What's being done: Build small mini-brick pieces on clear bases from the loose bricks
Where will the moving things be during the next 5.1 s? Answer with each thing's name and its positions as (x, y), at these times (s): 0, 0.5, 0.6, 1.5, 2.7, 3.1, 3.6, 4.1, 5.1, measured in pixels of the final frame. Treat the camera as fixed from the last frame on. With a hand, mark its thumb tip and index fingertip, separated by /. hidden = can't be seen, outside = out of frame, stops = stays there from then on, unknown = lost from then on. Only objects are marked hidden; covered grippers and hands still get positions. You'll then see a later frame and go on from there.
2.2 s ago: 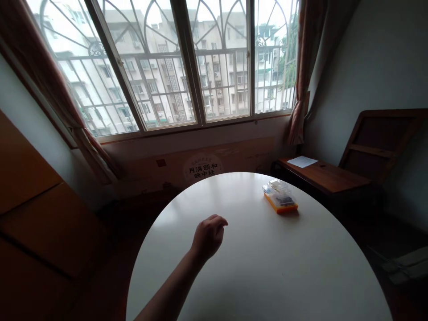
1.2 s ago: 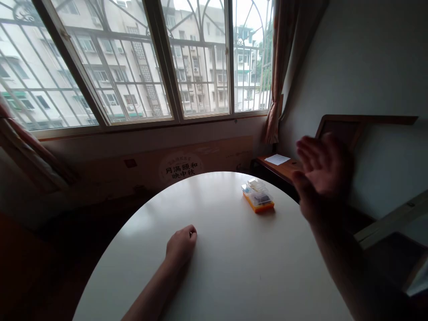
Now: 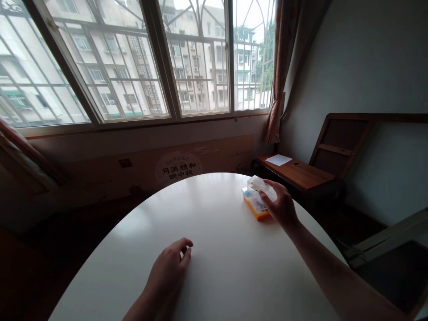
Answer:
small clear plastic box: (259, 185) (207, 257) (207, 255) (208, 259) (205, 256) (206, 248) (198, 254) (201, 252) (210, 247)
left hand: (189, 249)/(192, 248) (202, 269)/(203, 244) (204, 270)/(208, 247) (204, 273)/(213, 250) (191, 241)/(194, 244) (200, 256)/(199, 235) (194, 249)/(195, 239) (194, 250)/(194, 239) (205, 259)/(208, 243)
right hand: (261, 192)/(262, 183) (218, 258)/(211, 244) (216, 261)/(211, 240) (213, 275)/(206, 247) (212, 267)/(212, 239) (213, 256)/(214, 233) (214, 263)/(200, 239) (219, 259)/(207, 237) (216, 254)/(215, 228)

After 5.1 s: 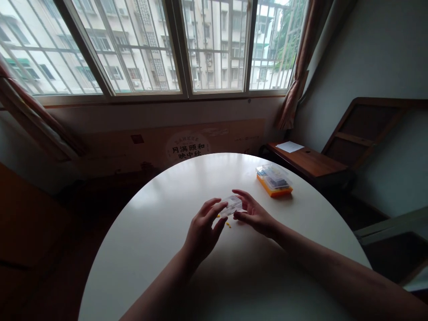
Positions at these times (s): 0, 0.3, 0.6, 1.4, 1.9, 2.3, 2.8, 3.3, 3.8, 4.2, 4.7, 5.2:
small clear plastic box: (231, 206) (233, 209) (240, 188) (238, 176) stops
clear plastic box for yellow and white bricks: (275, 174) (275, 174) (275, 174) (272, 170) (267, 164) (230, 217) (230, 221) (226, 224) (226, 223) (239, 206) (227, 209) (219, 215)
bunch of pale yellow and white mini bricks: hidden hidden hidden hidden (266, 164) (226, 219) (228, 220) (223, 221) (223, 220) (235, 208) (231, 211) (227, 214)
left hand: (224, 217)/(227, 205) (224, 217)/(228, 205) (216, 210)/(213, 192) (208, 210)/(213, 200) (210, 210)/(215, 200) (224, 226)/(226, 208) (225, 229)/(233, 217) (216, 209)/(216, 206) (211, 205)/(205, 201) (209, 208)/(214, 204) (236, 229)/(223, 207) (239, 231)/(229, 208)
right hand: (234, 214)/(232, 194) (236, 219)/(234, 204) (239, 194)/(240, 186) (272, 169)/(275, 163) (266, 173)/(269, 162) (242, 222)/(233, 207) (238, 232)/(232, 200) (239, 240)/(237, 195) (237, 238)/(230, 207) (246, 220)/(238, 192) (249, 219)/(227, 207) (250, 221)/(226, 221)

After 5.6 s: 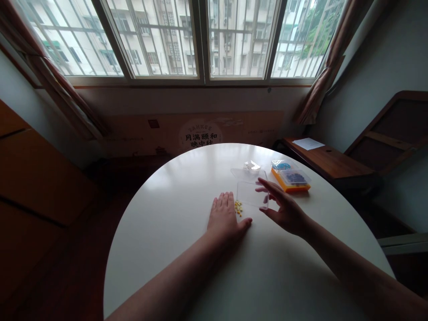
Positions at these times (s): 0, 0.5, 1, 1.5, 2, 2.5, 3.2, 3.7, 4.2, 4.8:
clear plastic box for yellow and white bricks: (251, 191) (258, 186) (241, 173) (238, 166) stops
clear plastic box for blue bricks: (282, 165) (282, 165) (282, 165) (282, 165) (281, 163) (275, 149) (248, 203) (249, 206) (237, 202) (242, 208)
bunch of blue mini bricks: (282, 166) (282, 166) (282, 166) (282, 166) (281, 164) (274, 149) (249, 209) (253, 211) (232, 208) (235, 208)
left hand: (250, 219)/(233, 194) (246, 212)/(230, 190) (235, 206)/(229, 189) (235, 205)/(229, 189) (233, 203)/(228, 188) (231, 202)/(227, 187) (243, 208)/(233, 186) (239, 199)/(235, 191) (232, 197)/(233, 191) (240, 217)/(245, 199)
right hand: (263, 207)/(259, 181) (259, 196)/(267, 172) (243, 183)/(239, 174) (234, 171)/(235, 162) (280, 157)/(283, 154) (271, 157)/(277, 146) (255, 226)/(254, 185) (262, 225)/(250, 186) (254, 211)/(253, 182) (251, 218)/(243, 194)

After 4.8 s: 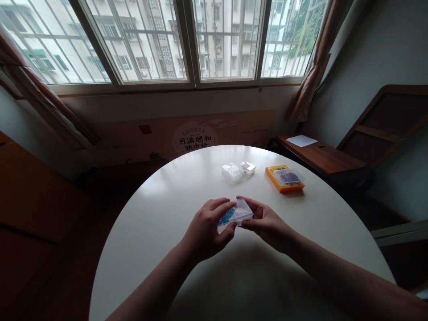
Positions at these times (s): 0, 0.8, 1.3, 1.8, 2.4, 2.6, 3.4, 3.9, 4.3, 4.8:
clear plastic box for blue bricks: (235, 215) (230, 217) (229, 226) (248, 197) (233, 199) (232, 199) (224, 209) (244, 197) (243, 178) (243, 161)
bunch of blue mini bricks: (227, 216) (224, 218) (223, 227) (245, 196) (237, 204) (234, 208) stops
left hand: (232, 224)/(237, 204) (217, 198)/(218, 197) (216, 195)/(214, 196) (232, 218)/(219, 196) (239, 224)/(224, 202) (239, 224)/(223, 202) unknown
right hand: (244, 225)/(235, 199) (243, 236)/(233, 201) (245, 246)/(235, 195) (254, 211)/(250, 180) (257, 212)/(231, 204) (257, 210)/(232, 205) (256, 212)/(230, 217) (251, 214)/(255, 179) unknown

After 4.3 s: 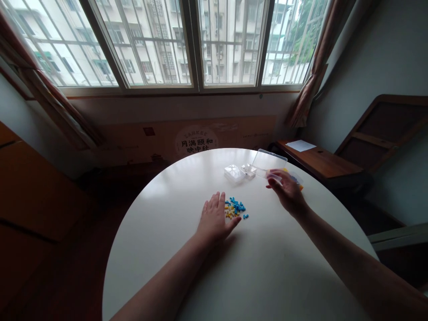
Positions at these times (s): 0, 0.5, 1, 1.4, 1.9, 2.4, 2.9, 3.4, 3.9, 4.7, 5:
clear plastic box for blue bricks: (247, 178) (246, 163) (237, 166) stops
clear plastic box for brown bricks: (287, 179) (287, 179) (287, 179) (287, 179) (287, 177) (259, 189) (239, 208) (244, 211) (247, 212) (242, 212) (242, 212)
bunch of dark brown mini bricks: (288, 180) (288, 180) (288, 180) (288, 180) (288, 178) (263, 190) (244, 218) (246, 220) (244, 221) (233, 219) (234, 220)
left hand: (238, 218)/(224, 194) (236, 211)/(222, 190) (235, 210)/(224, 191) (233, 208)/(224, 190) (232, 205)/(223, 189) (238, 212)/(228, 186) (238, 216)/(232, 191) (231, 209)/(231, 187) (231, 200)/(235, 200) (232, 222)/(245, 210) (234, 220)/(245, 211)

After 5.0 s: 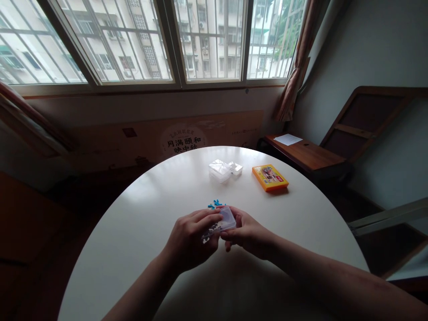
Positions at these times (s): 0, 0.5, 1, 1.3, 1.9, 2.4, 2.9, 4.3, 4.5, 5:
clear plastic box for brown bricks: (219, 224) (216, 226) (215, 234) (227, 212) (222, 198) (219, 201) (218, 207) (222, 221) (221, 219) (220, 223)
bunch of dark brown mini bricks: (211, 232) (212, 228) (207, 236) (219, 213) (219, 220) (218, 226) stops
left hand: (213, 231)/(224, 220) (211, 221)/(216, 211) (199, 201)/(197, 200) (204, 209)/(200, 194) (225, 233)/(211, 204) (225, 233)/(213, 205) (225, 234)/(212, 204) (224, 230)/(221, 203) (215, 224)/(221, 209) (213, 223)/(222, 211)
right hand: (221, 239)/(215, 215) (222, 243)/(215, 208) (229, 255)/(216, 202) (234, 230)/(227, 193) (246, 212)/(223, 202) (243, 210)/(220, 206) (249, 210)/(224, 212) (230, 219)/(228, 198) (227, 222)/(229, 202) (227, 231)/(225, 216)

